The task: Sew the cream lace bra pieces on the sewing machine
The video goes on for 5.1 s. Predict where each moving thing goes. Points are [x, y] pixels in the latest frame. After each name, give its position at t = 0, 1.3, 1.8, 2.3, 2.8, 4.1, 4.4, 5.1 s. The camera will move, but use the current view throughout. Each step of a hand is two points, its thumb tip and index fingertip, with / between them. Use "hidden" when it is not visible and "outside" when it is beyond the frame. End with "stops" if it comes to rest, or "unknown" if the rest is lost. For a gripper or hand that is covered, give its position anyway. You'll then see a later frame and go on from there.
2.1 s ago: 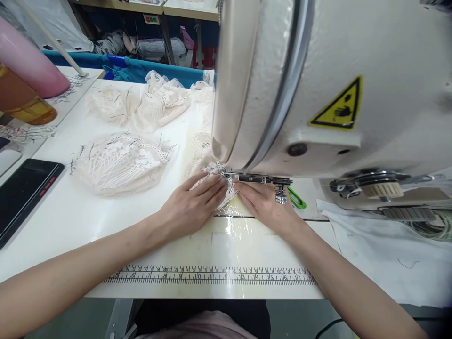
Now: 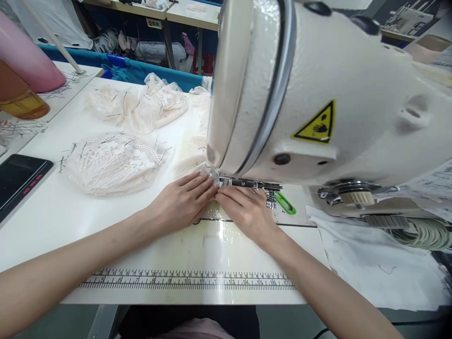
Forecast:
cream lace bra piece: [206, 177] [204, 174] [199, 171] [199, 170] [196, 167] [203, 160] stops
green thread snips: [284, 202] [284, 202] [284, 202] [284, 202] [284, 202] hidden [247, 189] hidden
left hand: [210, 200]/[218, 188] [213, 202]/[221, 190] [213, 201]/[217, 187] [213, 201]/[216, 185] [214, 200]/[216, 183] [213, 178]/[218, 173] stops
right hand: [230, 195]/[219, 198] [227, 196]/[223, 189] [221, 203]/[219, 190] [219, 201]/[218, 188] [223, 198]/[222, 187] [284, 204]/[272, 186] [258, 194]/[248, 177] [243, 191]/[230, 176]

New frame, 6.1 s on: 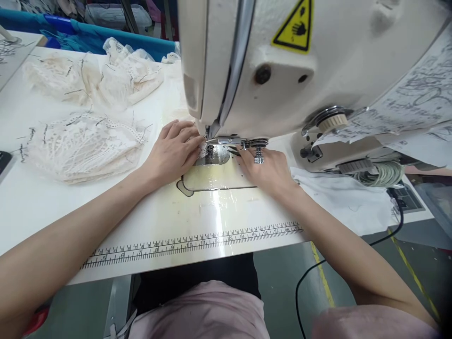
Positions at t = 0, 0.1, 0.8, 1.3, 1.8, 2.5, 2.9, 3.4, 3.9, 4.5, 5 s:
cream lace bra piece: [189, 130] [187, 129] [183, 139] stops
cream lace bra piece: [85, 145] [85, 145] [94, 143] [198, 210] [196, 204] [193, 190] [193, 187] [194, 186] [192, 185] [196, 162] [198, 167]
green thread snips: [238, 153] [247, 154] hidden hidden [269, 161] stops
left hand: [199, 148]/[205, 143] [197, 146]/[203, 140] [68, 121]/[78, 133] [213, 216]/[215, 203] [207, 183]/[210, 166] [206, 173]/[212, 160] [204, 171]/[212, 158] [205, 171]/[212, 157] [204, 172]/[211, 159] [179, 179]/[179, 173] [193, 166]/[198, 173]
right hand: [245, 158]/[239, 148] [250, 156]/[250, 149] [240, 155]/[246, 156] [242, 163]/[230, 161] [234, 166]/[216, 168] [227, 172]/[210, 165] [228, 172]/[211, 165] [232, 166]/[215, 161] [231, 163]/[216, 161] [219, 171]/[211, 172] [223, 169]/[213, 165]

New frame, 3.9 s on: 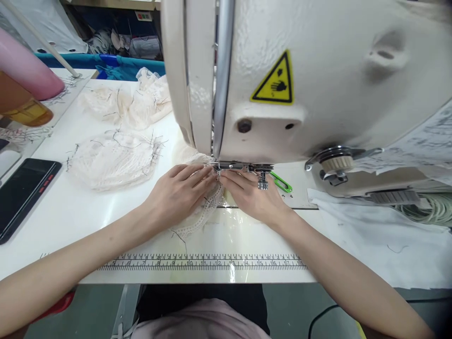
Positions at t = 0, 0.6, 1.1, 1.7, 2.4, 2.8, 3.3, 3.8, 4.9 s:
cream lace bra piece: [198, 201] [201, 179] [204, 183] [206, 184] [207, 182] [209, 181] [207, 180] [203, 177] [205, 172]
left hand: [208, 190]/[217, 177] [181, 198]/[183, 191] [198, 184]/[203, 189] [202, 195]/[217, 179] [199, 192]/[217, 174] [203, 192]/[219, 175] [199, 190]/[218, 181] [198, 185]/[214, 177] [207, 189]/[213, 173]
right hand: [237, 182]/[223, 179] [225, 190]/[217, 189] [228, 188]/[219, 183] [228, 190]/[219, 193] [233, 186]/[220, 190] [235, 184]/[223, 185] [230, 185]/[217, 187] [223, 185]/[213, 187] [231, 181]/[219, 180]

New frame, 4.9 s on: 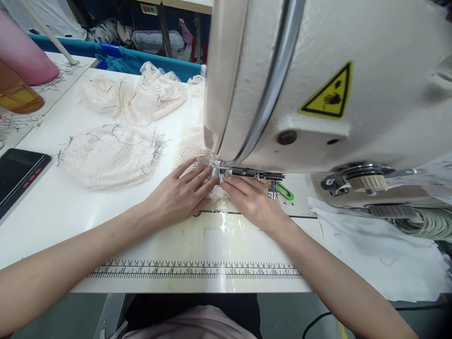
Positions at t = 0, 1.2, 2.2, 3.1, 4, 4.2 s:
cream lace bra piece: [210, 176] [209, 179] [205, 178] [206, 186] stops
left hand: [211, 194]/[217, 177] [204, 186]/[210, 190] [204, 198]/[194, 203] [205, 203]/[222, 182] stops
right hand: [236, 186]/[223, 185] [232, 188]/[222, 187] [219, 208]/[218, 214] [214, 207]/[214, 212] [224, 202]/[219, 207] [228, 199]/[222, 204]

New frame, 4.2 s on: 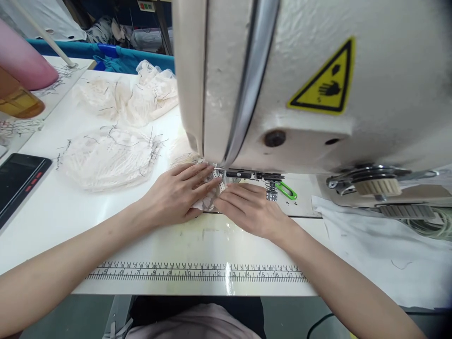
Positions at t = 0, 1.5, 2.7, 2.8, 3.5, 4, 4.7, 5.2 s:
cream lace bra piece: [204, 184] [199, 171] [197, 166] [197, 165] [194, 163] stops
left hand: [202, 201]/[219, 180] [207, 192]/[209, 191] [209, 196]/[219, 181] [209, 196]/[219, 181] [209, 192]/[217, 175] [210, 192]/[216, 174] [207, 188]/[212, 176] [125, 154]/[132, 160]
right hand: [226, 200]/[220, 204] [226, 193]/[216, 196] [228, 181]/[224, 184] [229, 181]/[224, 183] [223, 190]/[220, 180] [222, 190]/[217, 177] [225, 187]/[229, 190] [227, 188]/[226, 189]

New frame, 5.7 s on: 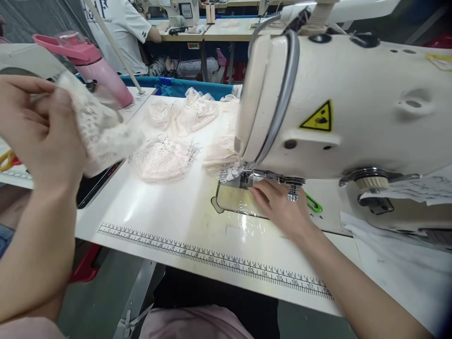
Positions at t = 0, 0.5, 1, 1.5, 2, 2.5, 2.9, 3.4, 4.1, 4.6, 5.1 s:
cream lace bra piece: [194, 187] [228, 222] [228, 224] [228, 222] [228, 212] [230, 208] [229, 208] [230, 207] [229, 202] [236, 197] [235, 192]
right hand: [254, 188]/[255, 187] [264, 181]/[261, 180] [260, 190]/[251, 186] [260, 189]/[250, 185] [268, 194]/[252, 184] [261, 190]/[251, 181] [263, 192]/[251, 180] [272, 195]/[256, 182] [267, 200]/[251, 207] [256, 205]/[252, 209] [249, 208]/[243, 208]

